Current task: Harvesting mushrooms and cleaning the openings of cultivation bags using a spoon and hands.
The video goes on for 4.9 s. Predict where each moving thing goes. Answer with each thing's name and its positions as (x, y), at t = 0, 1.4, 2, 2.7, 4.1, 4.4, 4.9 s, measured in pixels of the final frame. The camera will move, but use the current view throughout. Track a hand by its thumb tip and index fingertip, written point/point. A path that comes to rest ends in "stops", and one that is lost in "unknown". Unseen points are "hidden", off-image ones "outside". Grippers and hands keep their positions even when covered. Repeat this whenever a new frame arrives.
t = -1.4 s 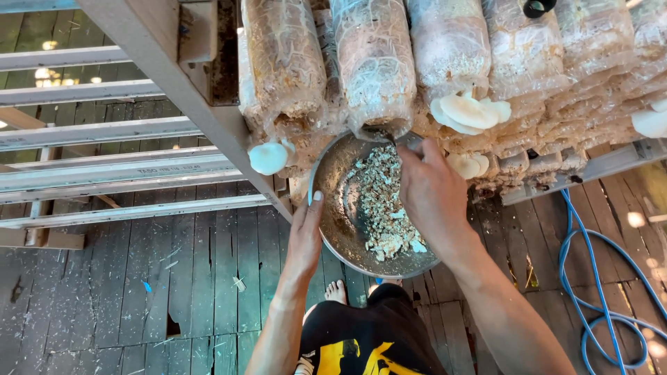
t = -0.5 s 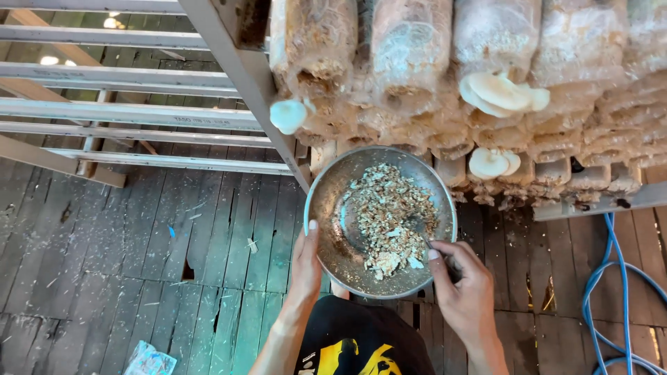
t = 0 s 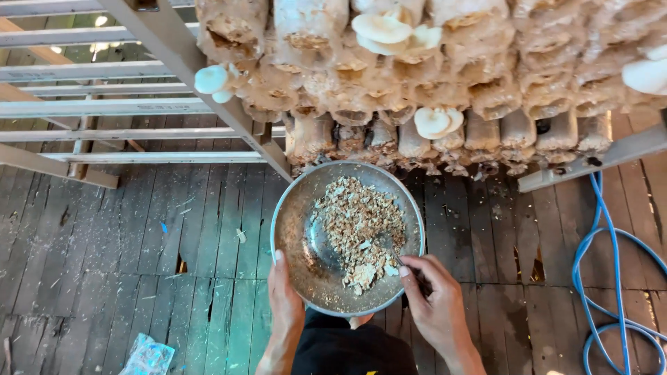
round metal bowl of substrate scraps: (348, 237) (329, 345) (311, 287) (357, 98) outside outside outside
metal spoon: (404, 259) outside (362, 314) (444, 138) outside outside outside
left hand: (277, 254)/(288, 236) (252, 359)/(271, 322) (238, 308)/(248, 283) (247, 106)/(276, 87) outside outside (288, 25)/(287, 10)
right hand: (402, 272)/(397, 259) outside (365, 328)/(365, 320) (470, 108)/(467, 79) outside (544, 23)/(502, 26) (307, 39)/(305, 20)

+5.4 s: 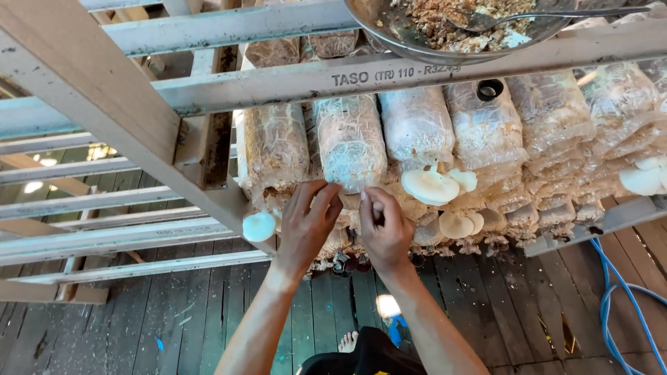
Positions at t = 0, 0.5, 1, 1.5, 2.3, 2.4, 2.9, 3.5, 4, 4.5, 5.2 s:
left hand: (334, 188)/(341, 186) (346, 187)/(350, 189) (371, 177)/(364, 187) (331, 222)/(328, 212) (331, 208)/(331, 200) (326, 205)/(329, 197) (330, 204)/(329, 209) (361, 201)/(357, 187) (363, 181)/(362, 191) (438, 212)/(434, 192) (505, 141)/(516, 158)
right hand: (368, 197)/(365, 189) (382, 192)/(380, 185) (386, 196)/(388, 195) (380, 198)/(382, 194) (376, 203)/(371, 216) (379, 203)/(371, 215) (362, 208)/(355, 221) (372, 199)/(373, 215) (381, 201)/(376, 210) (464, 237)/(461, 232) (530, 153)/(536, 151)

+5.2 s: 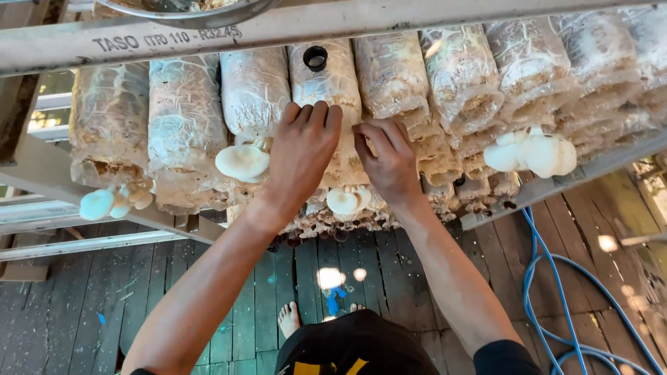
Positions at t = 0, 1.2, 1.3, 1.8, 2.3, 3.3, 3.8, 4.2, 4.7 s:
left hand: (320, 114)/(327, 132) (319, 151)/(335, 159) (315, 150)/(334, 157) (323, 151)/(335, 162) (312, 152)/(329, 161) (425, 91)/(419, 104) (424, 95)/(417, 101) (398, 126)/(400, 128) (375, 128)/(377, 133)
right hand: (356, 127)/(355, 126) (355, 143)/(359, 150) (360, 142)/(362, 150) (354, 145)/(357, 155) (357, 142)/(358, 156) (422, 121)/(423, 117) (421, 126)/(419, 124) (400, 135)/(398, 144) (389, 137)/(382, 144)

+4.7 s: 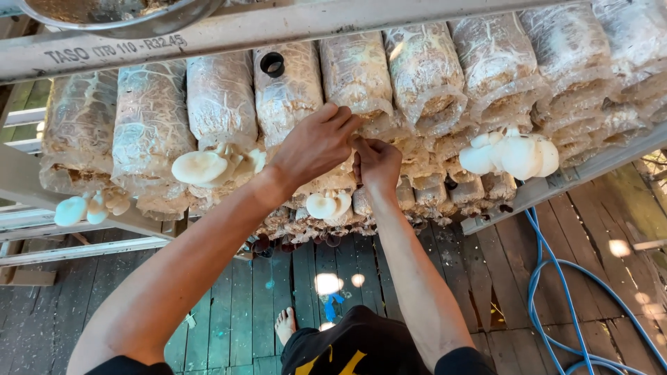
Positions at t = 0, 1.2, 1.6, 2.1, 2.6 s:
left hand: (335, 131)/(337, 136) (341, 136)/(341, 142) (347, 132)/(346, 125) (335, 113)/(343, 109) (357, 184)/(360, 186)
right hand: (357, 140)/(352, 147) (354, 147)/(351, 131) (366, 148)/(363, 133) (390, 122)/(394, 114) (389, 148)/(382, 147)

